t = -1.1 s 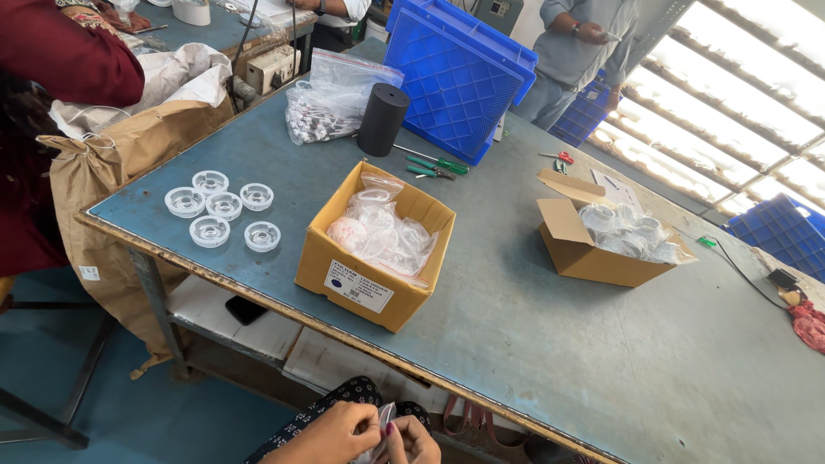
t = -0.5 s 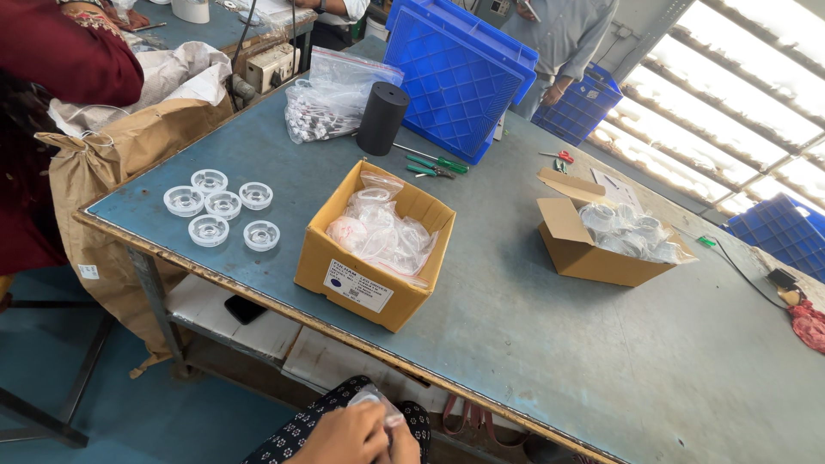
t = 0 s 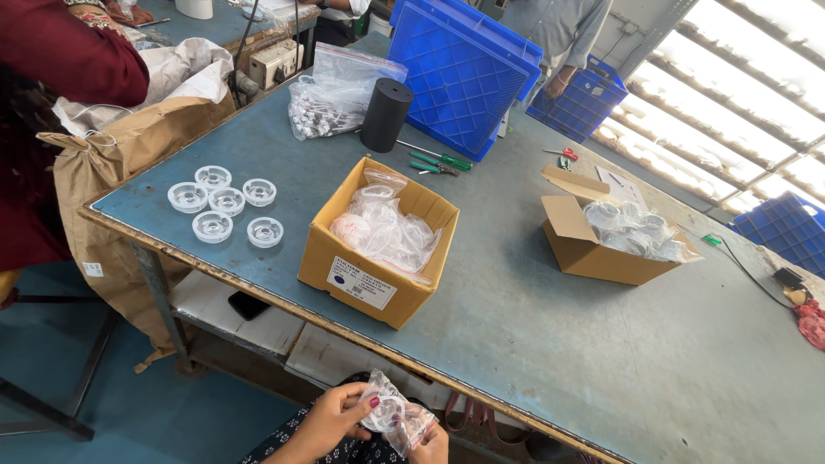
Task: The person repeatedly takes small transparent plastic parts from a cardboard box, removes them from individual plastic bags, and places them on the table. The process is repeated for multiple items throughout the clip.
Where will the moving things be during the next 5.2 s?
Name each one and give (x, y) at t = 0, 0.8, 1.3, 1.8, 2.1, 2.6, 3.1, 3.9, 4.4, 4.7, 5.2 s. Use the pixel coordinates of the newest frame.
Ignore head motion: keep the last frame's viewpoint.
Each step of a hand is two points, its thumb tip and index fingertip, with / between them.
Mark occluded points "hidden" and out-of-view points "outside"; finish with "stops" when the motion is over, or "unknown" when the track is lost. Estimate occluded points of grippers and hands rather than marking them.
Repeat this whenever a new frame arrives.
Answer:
small clear zip bag: (394, 415) (384, 382) (328, 460) outside outside outside outside outside outside outside outside
round clear plastic lens: (385, 412) (410, 390) (394, 413) (387, 405) (380, 408) (367, 412) (364, 421) (358, 424) (367, 415) (375, 416) (379, 418)
white gasket ring: hidden (415, 390) (399, 411) (407, 415) (421, 405) (408, 410) (402, 421) (401, 428) (392, 462) (377, 427) (380, 422)
left hand: (376, 396)/(383, 390) (348, 350)/(360, 357) (383, 384)/(403, 400) (370, 382)/(391, 406) (366, 383)/(394, 399) (385, 395)/(389, 399) (389, 404)/(390, 413) (386, 415)/(387, 423) (353, 365)/(380, 400) (360, 374)/(379, 396) (369, 378)/(383, 395)
right hand: (390, 403)/(389, 392) (428, 402)/(432, 391) (418, 406)/(414, 405) (427, 408)/(427, 404) (442, 408)/(438, 406) (424, 410)/(419, 409) (424, 416)/(419, 418) (427, 420)/(419, 420) (410, 440)/(402, 435) (400, 422)/(396, 417) (406, 414)/(398, 412)

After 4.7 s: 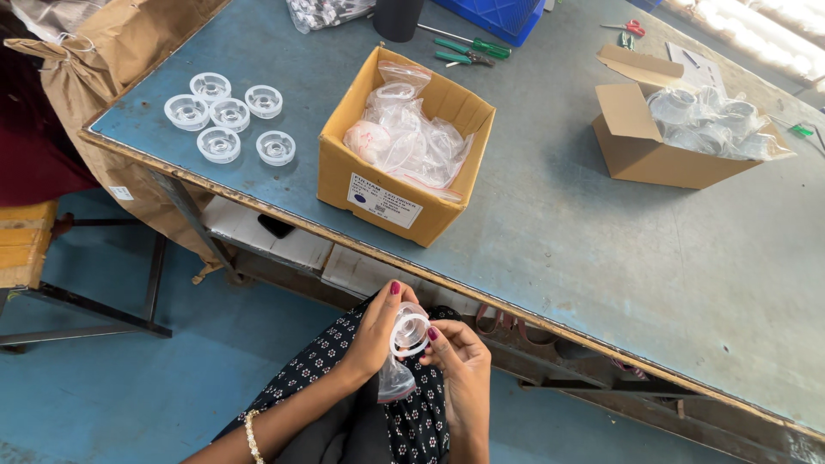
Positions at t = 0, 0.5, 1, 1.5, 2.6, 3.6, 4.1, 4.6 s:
small clear zip bag: (394, 379) (403, 378) (396, 374) (382, 368) (327, 369) (333, 377) (344, 380) (358, 382)
round clear plastic lens: (409, 326) (413, 328) (409, 328) (411, 323) (407, 352) (412, 354) (420, 340) (426, 320)
white gasket ring: (411, 335) (414, 332) (412, 331) (411, 327) (407, 354) (412, 356) (420, 341) (426, 322)
left hand: (392, 288)/(412, 308) (400, 292)/(416, 308) (396, 287)/(414, 306) (394, 278)/(409, 307) (402, 336)/(406, 336) (403, 341)/(402, 346) (406, 331)/(410, 336) (408, 326)/(415, 327)
right hand: (434, 331)/(429, 327) (440, 324)/(431, 322) (433, 325)/(417, 311) (431, 328)/(428, 318) (426, 346)/(420, 339) (431, 346)/(425, 339) (444, 336)/(432, 327) (446, 334)/(435, 321)

